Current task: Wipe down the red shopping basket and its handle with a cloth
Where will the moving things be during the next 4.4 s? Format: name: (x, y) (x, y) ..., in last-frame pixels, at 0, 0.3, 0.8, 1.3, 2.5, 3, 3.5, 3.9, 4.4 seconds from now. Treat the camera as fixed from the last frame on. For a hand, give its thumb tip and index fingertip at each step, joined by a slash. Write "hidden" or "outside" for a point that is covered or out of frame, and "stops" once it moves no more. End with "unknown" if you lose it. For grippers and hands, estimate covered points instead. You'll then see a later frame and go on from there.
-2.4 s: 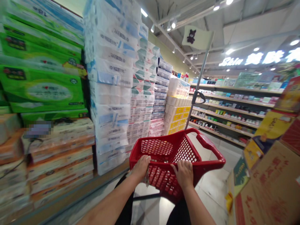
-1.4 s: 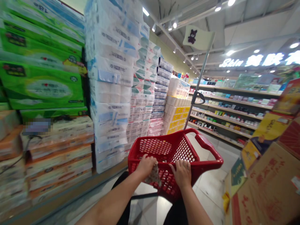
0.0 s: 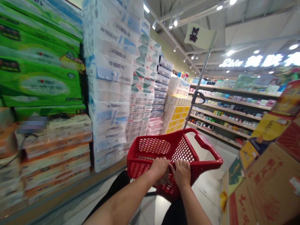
small patterned cloth: (165, 178) (153, 176) (140, 173) (148, 176) (140, 173) (144, 174) (163, 177) (144, 173) (141, 173)
left hand: (167, 165)/(168, 163) (153, 163)/(154, 162) (138, 162)/(141, 160) (150, 163)/(152, 162) (139, 162)/(142, 161) (147, 162)/(149, 161) (163, 169)/(167, 162) (142, 163)/(146, 160) (140, 163)/(143, 160)

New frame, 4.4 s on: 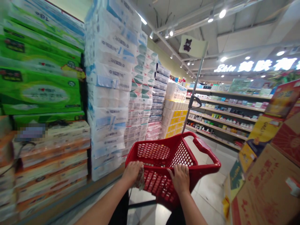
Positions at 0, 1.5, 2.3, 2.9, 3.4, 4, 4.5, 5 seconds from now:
small patterned cloth: (140, 179) (143, 179) (155, 180) (173, 174) (183, 175) (184, 186) (164, 166) (165, 167)
left hand: (139, 168)/(143, 165) (141, 168)/(144, 167) (157, 169)/(159, 165) (164, 171)/(165, 161) (150, 169)/(153, 167) (150, 171)/(153, 166) (150, 168)/(153, 168) (150, 168)/(153, 168)
right hand: (171, 168)/(174, 170) (171, 168)/(174, 170) (167, 168)/(169, 168) (180, 158)/(180, 157) (188, 167)/(183, 162) (174, 171)/(170, 164) (174, 177)/(165, 164) (172, 173)/(164, 163)

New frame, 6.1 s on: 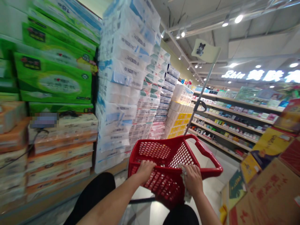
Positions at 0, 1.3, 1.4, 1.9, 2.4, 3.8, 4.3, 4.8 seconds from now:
small patterned cloth: (185, 180) (176, 180) (171, 177) (165, 185) (182, 168) (181, 170) (189, 169) (182, 170)
red shopping basket cart: (168, 165) (165, 167) (164, 167) (162, 166) (161, 166) (161, 163) stops
left hand: (152, 168)/(156, 167) (144, 171)/(147, 165) (145, 171)/(148, 166) (144, 171)/(147, 166) (147, 168)/(149, 165) stops
right hand: (187, 173)/(181, 166) (177, 175)/(175, 169) (173, 174)/(171, 170) (168, 172)/(164, 167) (184, 165)/(181, 160) (181, 174)/(181, 167) (192, 162)/(188, 160) (182, 172)/(182, 164)

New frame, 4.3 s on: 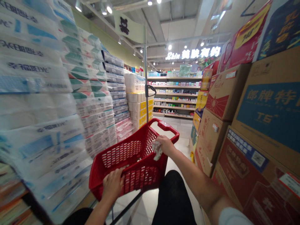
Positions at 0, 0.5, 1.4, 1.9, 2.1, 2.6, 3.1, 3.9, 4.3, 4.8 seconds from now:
small patterned cloth: (157, 149) (153, 153) (151, 159) (154, 156) (150, 159) (145, 162) (142, 167) (152, 160) (134, 172) (150, 160)
right hand: (157, 142)/(154, 143) (154, 154)/(152, 148) (155, 158)/(150, 154) (156, 154)/(153, 153) (152, 158)/(150, 156) (148, 161)/(146, 159) (146, 166)/(143, 163) (155, 158)/(154, 156) (138, 172)/(137, 167) (153, 158)/(152, 157)

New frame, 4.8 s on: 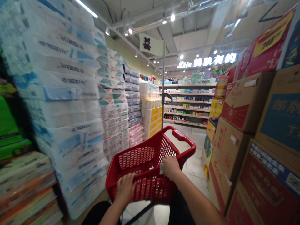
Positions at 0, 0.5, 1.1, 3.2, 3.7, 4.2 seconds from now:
small patterned cloth: (162, 167) (154, 174) (150, 177) (158, 176) (151, 179) (156, 174)
right hand: (164, 165)/(163, 164) (157, 171)/(155, 170) (154, 174)/(150, 173) (161, 170)/(159, 173) (154, 173)/(152, 174) (159, 169)/(157, 169)

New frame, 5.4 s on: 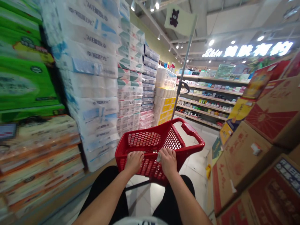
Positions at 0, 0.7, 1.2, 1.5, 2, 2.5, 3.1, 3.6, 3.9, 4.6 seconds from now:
small patterned cloth: (159, 157) (161, 156) (166, 157) (160, 157) (163, 156) (161, 155) (168, 155) (171, 152) (165, 155) (169, 156)
red shopping basket cart: (155, 151) (156, 150) (157, 150) (154, 148) (153, 148) (152, 147) (159, 146) (160, 145) (161, 146) (167, 147)
left hand: (143, 155)/(144, 156) (143, 155)/(144, 156) (144, 156)/(145, 156) (142, 156)/(143, 156) (144, 156)/(146, 155) (144, 152)/(143, 155) (147, 156)/(144, 160) (148, 153)/(146, 157) (149, 155)/(146, 159) (155, 155)/(152, 159)
right hand: (164, 155)/(160, 151) (165, 154)/(162, 150) (170, 154)/(166, 149) (163, 154)/(160, 151) (165, 152)/(162, 149) (163, 152)/(160, 149) (171, 156)/(167, 152) (173, 152)/(171, 147) (166, 153)/(164, 152) (172, 155)/(170, 152)

